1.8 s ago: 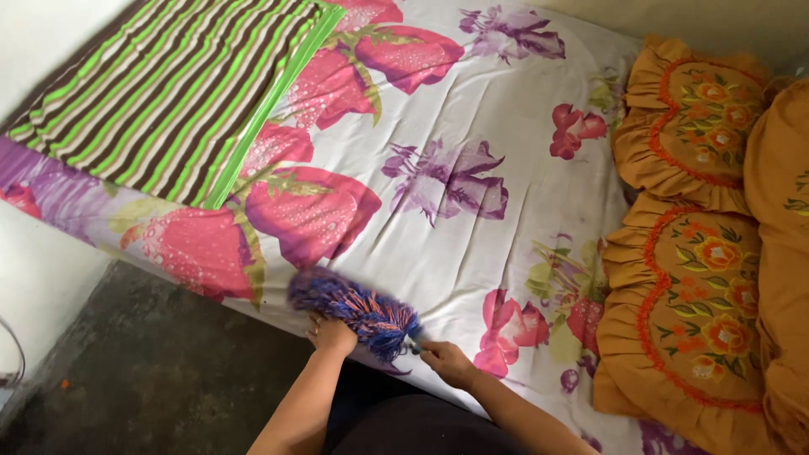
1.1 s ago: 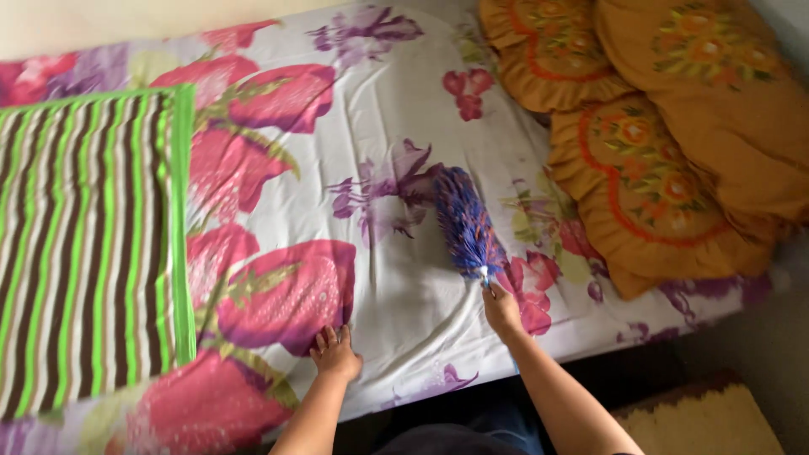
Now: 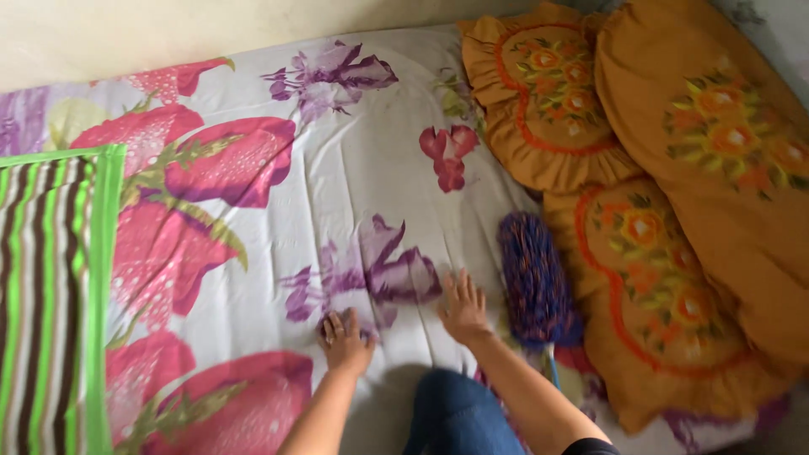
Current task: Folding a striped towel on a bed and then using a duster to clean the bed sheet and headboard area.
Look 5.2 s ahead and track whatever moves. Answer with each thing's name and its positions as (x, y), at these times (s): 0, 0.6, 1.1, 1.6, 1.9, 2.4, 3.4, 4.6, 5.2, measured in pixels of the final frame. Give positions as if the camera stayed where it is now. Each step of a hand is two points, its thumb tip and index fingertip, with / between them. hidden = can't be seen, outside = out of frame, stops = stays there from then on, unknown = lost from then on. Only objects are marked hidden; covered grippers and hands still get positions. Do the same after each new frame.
left hand: (374, 339)/(348, 309) (388, 227)/(356, 205) (384, 178)/(351, 164) (383, 156)/(348, 145) (382, 161)/(346, 149) (379, 165)/(344, 154) (392, 163)/(346, 158) (397, 140)/(345, 155) (398, 137)/(347, 154)
right hand: (437, 306)/(449, 273) (423, 182)/(430, 158) (426, 137)/(450, 117) (424, 138)/(450, 111) (422, 140)/(447, 112) (419, 144)/(445, 116) (424, 144)/(446, 113) (412, 60)/(414, 62) (412, 59)/(414, 61)

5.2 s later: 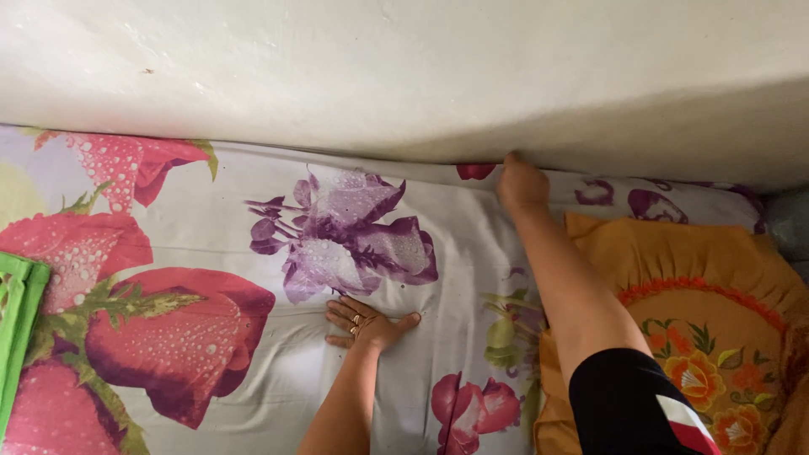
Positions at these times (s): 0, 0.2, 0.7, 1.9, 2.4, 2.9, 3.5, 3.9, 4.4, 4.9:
left hand: (420, 317)/(339, 299) (421, 318)/(340, 300) (416, 315)/(339, 290) (393, 293)/(326, 251) (391, 297)/(324, 256) (384, 311)/(314, 269) (386, 310)/(316, 265) (381, 307)/(314, 261) (512, 324)/(473, 242) (518, 318)/(488, 240)
right hand: (509, 168)/(511, 167) (509, 165)/(512, 164) (481, 187)/(487, 180) (369, 183)/(367, 163) (340, 189)/(355, 162) (564, 195)/(584, 188) (583, 200)/(597, 182) (589, 201)/(607, 190) (677, 250)/(718, 242) (758, 233)/(777, 232)

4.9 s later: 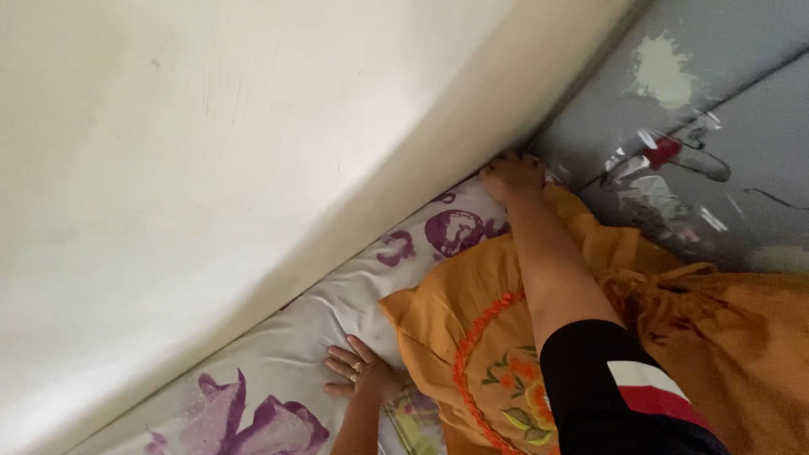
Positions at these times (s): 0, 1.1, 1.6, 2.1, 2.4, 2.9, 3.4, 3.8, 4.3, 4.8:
left hand: (420, 371)/(344, 340) outside outside outside outside outside outside outside outside outside
right hand: (479, 165)/(492, 147) outside outside/(334, 449) outside outside outside outside outside/(298, 447) outside outside

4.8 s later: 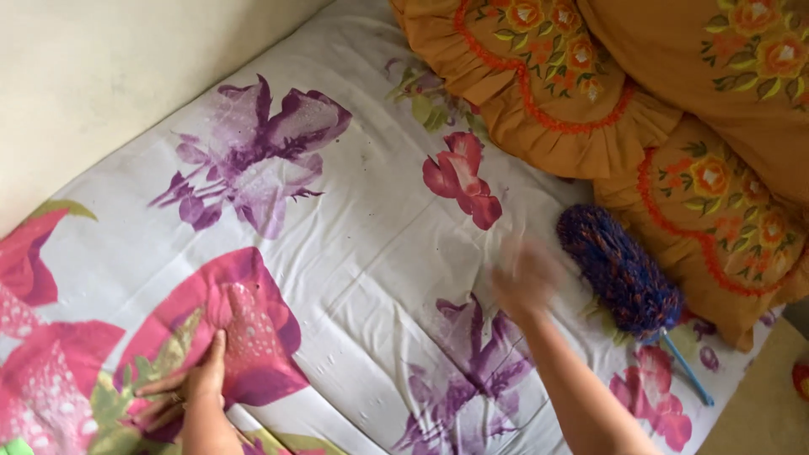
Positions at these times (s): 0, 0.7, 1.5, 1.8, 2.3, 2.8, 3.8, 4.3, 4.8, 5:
blue and orange fluffy duster: (624, 276) (624, 276) (479, 266) outside (398, 433) (431, 413) outside outside outside outside
left hand: (226, 330)/(196, 365) (479, 390)/(422, 364) outside/(481, 437) outside outside outside outside outside outside outside
right hand: (493, 275)/(523, 245) (563, 318)/(600, 309) (519, 345)/(518, 335) (522, 446)/(504, 436) outside/(487, 451) outside outside outside outside outside

